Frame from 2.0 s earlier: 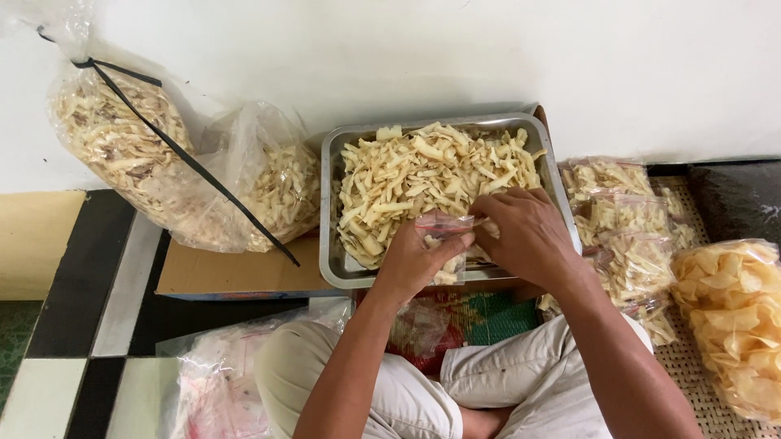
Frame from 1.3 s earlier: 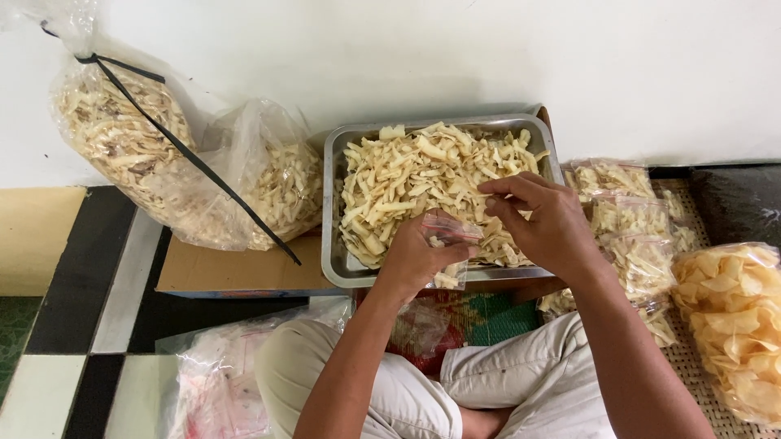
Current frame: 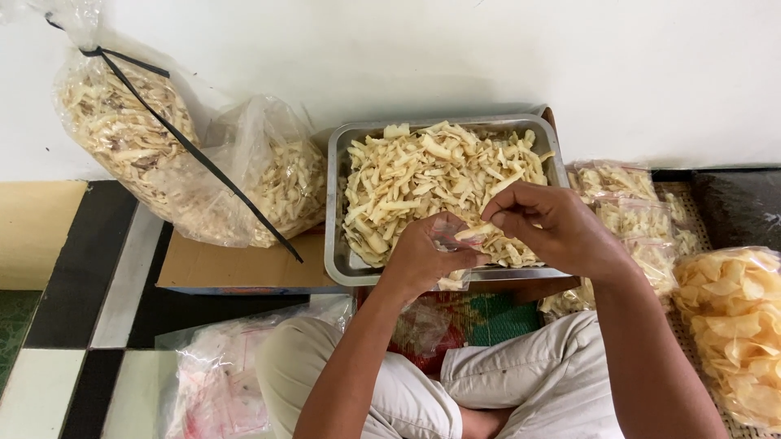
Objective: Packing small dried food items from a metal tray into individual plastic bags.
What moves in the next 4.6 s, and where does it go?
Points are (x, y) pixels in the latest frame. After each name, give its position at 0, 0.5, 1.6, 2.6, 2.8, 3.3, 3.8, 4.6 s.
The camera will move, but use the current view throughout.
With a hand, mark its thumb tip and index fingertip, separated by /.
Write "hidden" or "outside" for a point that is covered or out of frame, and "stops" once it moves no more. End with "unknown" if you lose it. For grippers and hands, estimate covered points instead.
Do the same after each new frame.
handful of dried chips: (480, 230) (460, 231) hidden hidden hidden hidden hidden hidden
handful of dried chips: hidden hidden hidden hidden hidden hidden (503, 205) (472, 228)
right hand: (504, 220)/(496, 220) (463, 226)/(467, 221) (466, 248)/(465, 240) (483, 226)/(487, 213) (486, 241)/(489, 218) (487, 222)/(486, 221) (495, 203)/(489, 197) (474, 230)/(475, 223)

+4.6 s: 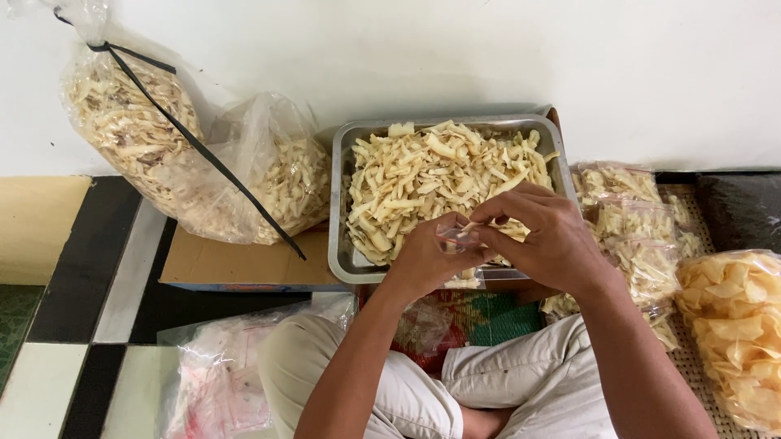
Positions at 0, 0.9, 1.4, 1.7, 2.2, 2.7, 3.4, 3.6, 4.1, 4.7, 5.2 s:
handful of dried chips: hidden hidden hidden hidden hidden hidden hidden hidden hidden (505, 206) (486, 225)
left hand: (492, 251)/(478, 239) (471, 271)/(472, 232) (477, 268)/(481, 233) (475, 269)/(476, 247) (476, 256)/(471, 234) (482, 255)/(478, 226) (485, 251)/(476, 236) (486, 250)/(477, 235) (483, 249)/(474, 235) (484, 255)/(478, 236) (482, 258)/(477, 239)
right hand: (478, 228)/(479, 222) (478, 221)/(474, 214) (476, 226)/(474, 220) (453, 231)/(446, 228) (465, 246)/(466, 245) (476, 243)/(476, 237) (499, 248)/(494, 234) (495, 245)/(496, 239) (495, 234)/(490, 229) (501, 214)/(497, 201) (503, 226)/(493, 221)

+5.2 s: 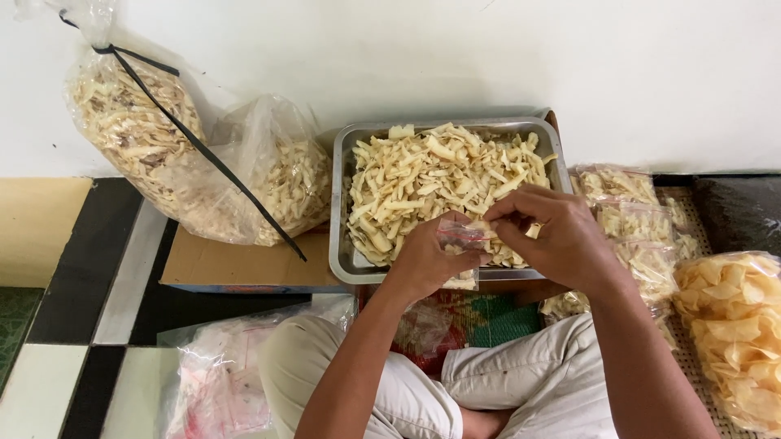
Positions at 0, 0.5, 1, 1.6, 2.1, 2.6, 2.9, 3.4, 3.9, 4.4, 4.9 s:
handful of dried chips: (486, 226) (466, 233) hidden hidden hidden hidden hidden hidden hidden hidden hidden
handful of dried chips: hidden hidden hidden hidden (503, 233) (501, 209) (485, 218) (468, 234) hidden hidden hidden
right hand: (503, 226)/(492, 222) (479, 231)/(470, 225) (500, 229)/(490, 221) (497, 249)/(503, 226) (502, 239)/(503, 224) (501, 214)/(499, 206) (493, 220)/(485, 209) (483, 237)/(474, 231) (463, 234)/(463, 225) (467, 250)/(456, 230) (479, 222)/(470, 212)

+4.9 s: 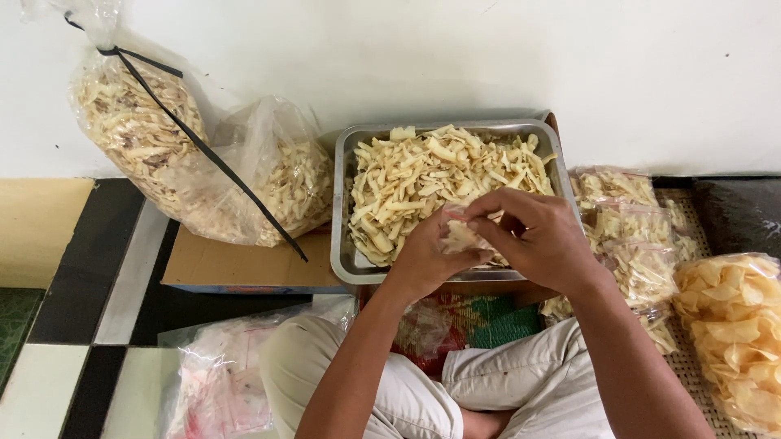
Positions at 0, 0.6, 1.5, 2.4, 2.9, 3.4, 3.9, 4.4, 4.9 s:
handful of dried chips: hidden hidden hidden hidden (488, 215) (470, 225) (465, 236) hidden hidden
left hand: (484, 259)/(477, 226) (480, 264)/(480, 226) (487, 258)/(480, 237) (488, 256)/(481, 235) (483, 261)/(475, 243) (488, 266)/(481, 247) (486, 268)/(483, 249) (484, 262)/(481, 240) (485, 260)/(474, 241)
right hand: (480, 222)/(472, 213) (479, 229)/(474, 225) (497, 213)/(488, 209) (491, 218)/(483, 214) (495, 210)/(492, 206) (483, 227)/(475, 213) (481, 226)/(465, 215) (492, 209)/(476, 203) (487, 253)/(483, 225)

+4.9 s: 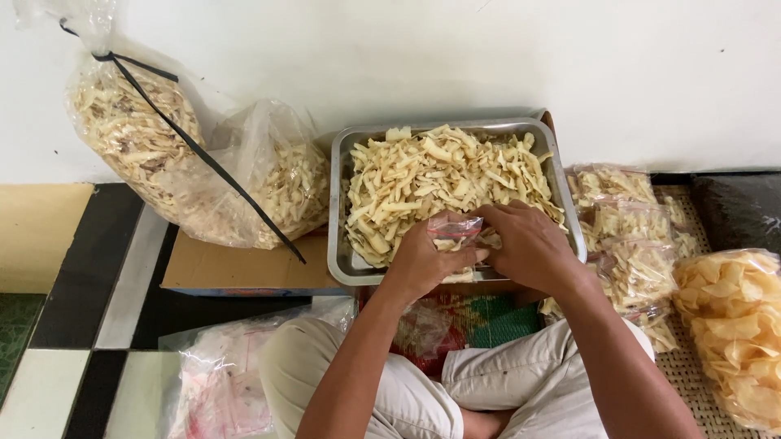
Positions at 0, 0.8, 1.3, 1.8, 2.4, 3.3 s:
handful of dried chips: hidden (495, 209) (499, 204) (476, 224) (466, 228) (451, 238)
right hand: (485, 251)/(481, 223) (490, 221)/(488, 203) (497, 211)/(490, 201) (486, 216)/(480, 212) (477, 231)/(475, 219) (478, 248)/(466, 226)

